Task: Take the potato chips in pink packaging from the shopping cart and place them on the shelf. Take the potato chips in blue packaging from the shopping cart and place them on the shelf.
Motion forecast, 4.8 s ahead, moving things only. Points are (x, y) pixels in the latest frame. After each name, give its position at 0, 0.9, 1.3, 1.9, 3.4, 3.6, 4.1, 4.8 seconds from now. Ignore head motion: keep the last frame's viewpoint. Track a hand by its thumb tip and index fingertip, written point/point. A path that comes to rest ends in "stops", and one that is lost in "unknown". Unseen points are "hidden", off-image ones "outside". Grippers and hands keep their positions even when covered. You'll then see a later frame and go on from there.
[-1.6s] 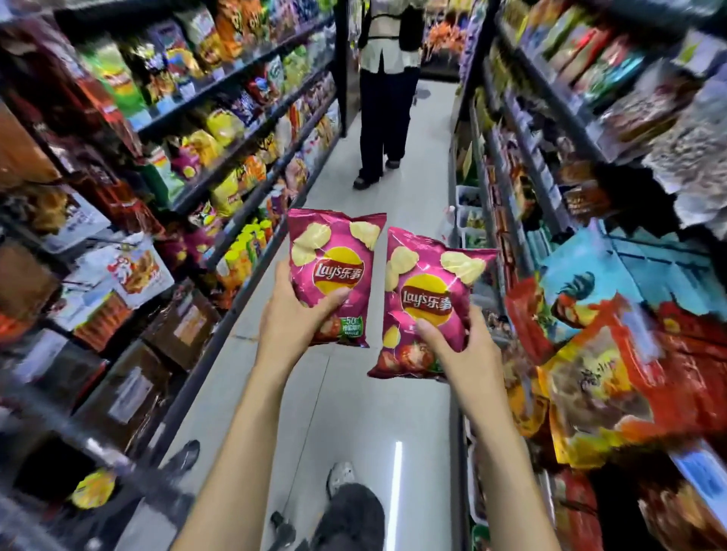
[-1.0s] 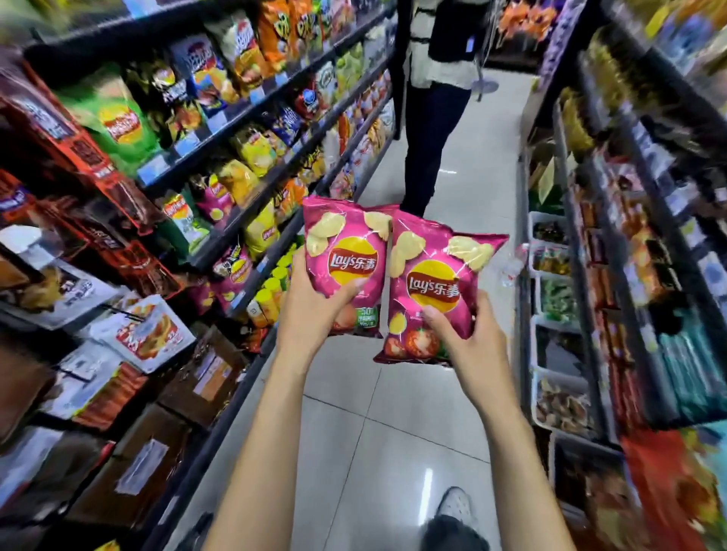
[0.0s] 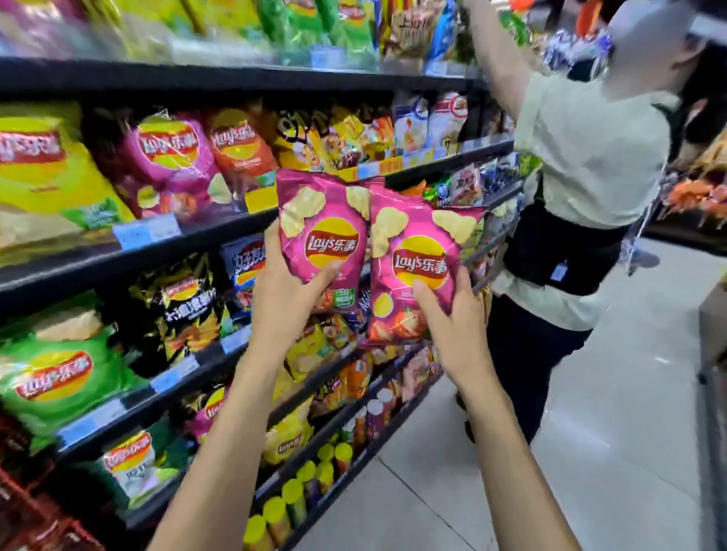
pink Lay's chip bag: (326, 242) outside outside outside hidden hidden hidden hidden
pink Lay's chip bag: (418, 267) outside outside outside outside outside outside hidden
left hand: (344, 262)/(288, 217) outside outside outside outside outside outside unknown
right hand: (412, 275)/(437, 250) (309, 2)/outside outside outside (91, 5)/outside outside (115, 96)/(76, 48) unknown

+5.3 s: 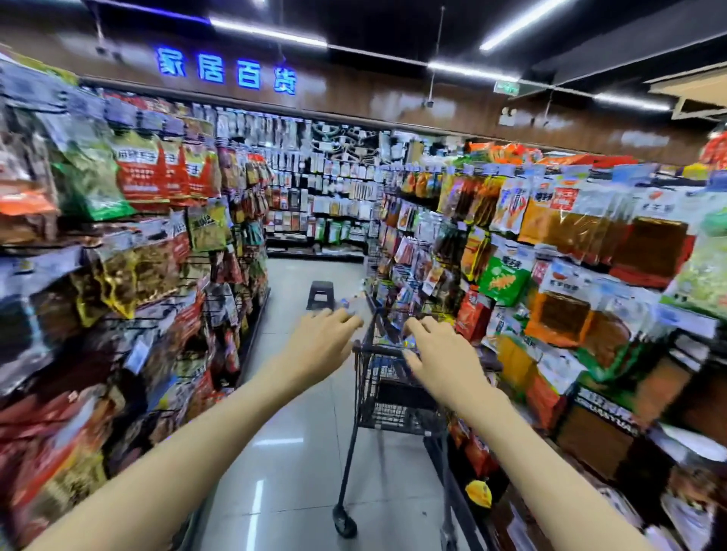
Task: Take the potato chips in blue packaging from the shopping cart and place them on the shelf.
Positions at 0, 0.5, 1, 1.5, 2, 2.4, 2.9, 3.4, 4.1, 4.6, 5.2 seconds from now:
left hand: (351, 341)/(358, 322) (309, 293)/(312, 282) (289, 264)/(292, 257) (307, 248)/(311, 245) (359, 248)/(363, 245) (385, 259)/(390, 258) (403, 284)/(411, 284) (399, 323)/(406, 327) (406, 343)/(413, 345) (404, 342)/(410, 343) (400, 341)/(405, 343)
right hand: (401, 345)/(407, 322) (343, 302)/(345, 291) (310, 265)/(310, 259) (328, 256)/(331, 252) (375, 255)/(379, 251) (398, 268)/(404, 266) (404, 301)/(411, 301) (407, 338)/(413, 339) (421, 363)/(433, 363) (410, 365)/(429, 369) (409, 351)/(423, 366)

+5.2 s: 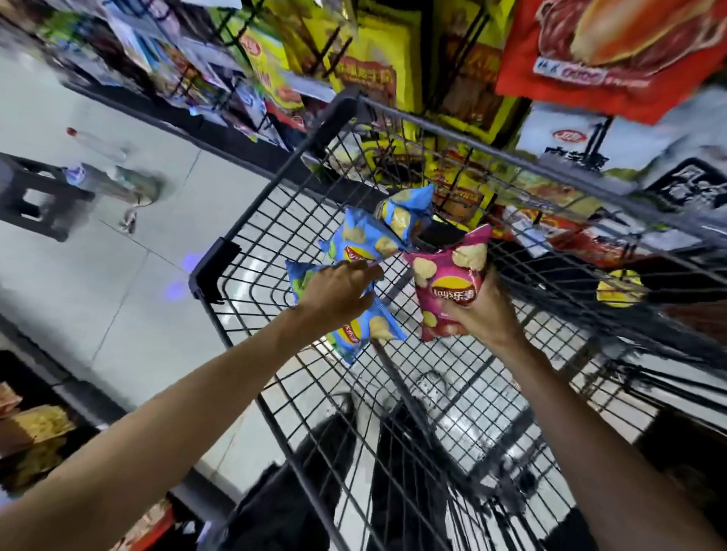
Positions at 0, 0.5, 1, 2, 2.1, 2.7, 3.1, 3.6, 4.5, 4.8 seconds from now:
pink Lay's chip bag: (450, 284) (459, 347) hidden hidden hidden hidden hidden hidden hidden hidden
left hand: (375, 288)/(381, 267) (342, 291)/(365, 255) outside unknown
right hand: (434, 300)/(475, 270) (424, 353)/(524, 313) unknown

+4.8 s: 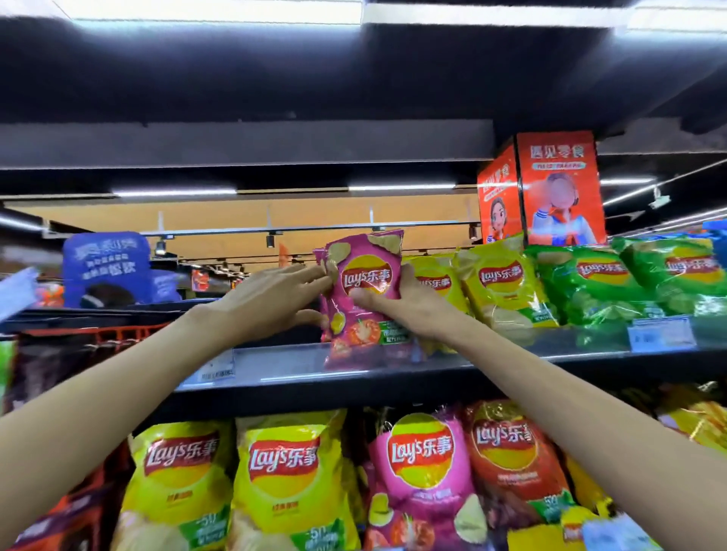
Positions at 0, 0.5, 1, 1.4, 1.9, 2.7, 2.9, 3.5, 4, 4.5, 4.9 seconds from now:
pink Lay's chip bag: (367, 295) (413, 289) (413, 289) hidden hidden hidden hidden hidden hidden hidden hidden
left hand: (331, 323)/(338, 273) (303, 350)/(304, 308) outside unknown
right hand: (347, 293)/(380, 273) (418, 359)/(414, 315) outside unknown

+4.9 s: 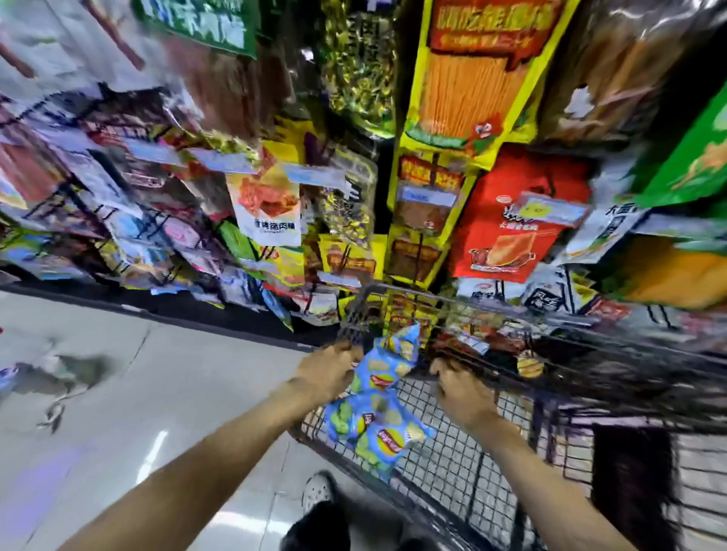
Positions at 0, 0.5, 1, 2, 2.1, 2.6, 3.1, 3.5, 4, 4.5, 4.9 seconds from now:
blue Lay's chip bag: (379, 373) (379, 373) (387, 371) (397, 330) (399, 322) (384, 306) (389, 310) (409, 321) (417, 368) outside hidden
blue Lay's chip bag: (402, 344) (402, 344) (402, 344) (402, 344) (402, 344) (404, 346) (407, 358) (445, 365) (543, 492) outside hidden
left hand: (349, 366)/(359, 350) (366, 396)/(364, 367) (392, 389)/(371, 363) (402, 342)/(376, 320) (403, 335)/(376, 311) (391, 318)/(365, 293) (394, 324)/(370, 299) (419, 338)/(392, 302) (428, 393)/(413, 339) outside unknown
right hand: (434, 377)/(433, 365) (437, 417)/(438, 400) (436, 421)/(433, 413) (410, 395)/(415, 382) (404, 392)/(415, 375) (381, 357)/(387, 360) (389, 358)/(411, 366) (426, 361)/(444, 367) (526, 487)/(560, 468) outside unknown

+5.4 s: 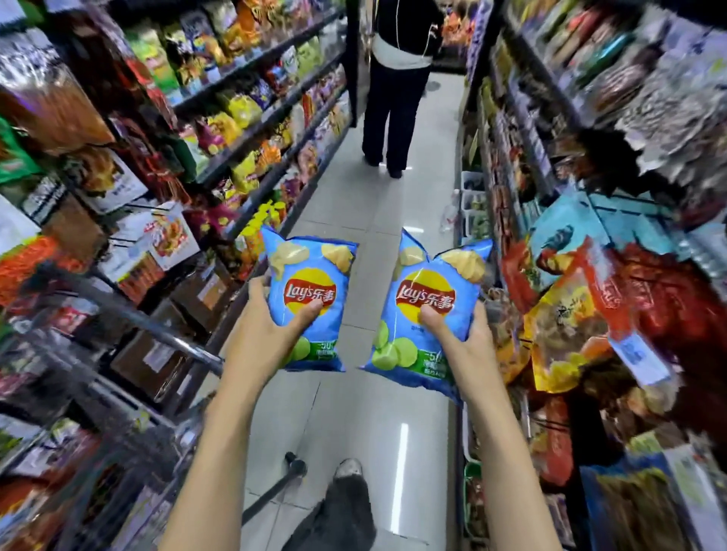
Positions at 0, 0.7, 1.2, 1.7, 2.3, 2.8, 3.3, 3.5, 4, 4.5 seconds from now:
blue Lay's chip bag: (308, 301) (313, 148) (280, 59) outside outside outside outside outside outside outside
blue Lay's chip bag: (427, 312) (369, 95) (339, 41) outside outside outside outside outside outside outside
left hand: (319, 302)/(283, 281) (321, 125)/(298, 114) (297, 40)/(269, 26) outside outside outside outside outside outside outside
right hand: (420, 308)/(442, 290) (375, 130)/(389, 125) (333, 54)/(341, 51) outside outside outside outside outside outside outside

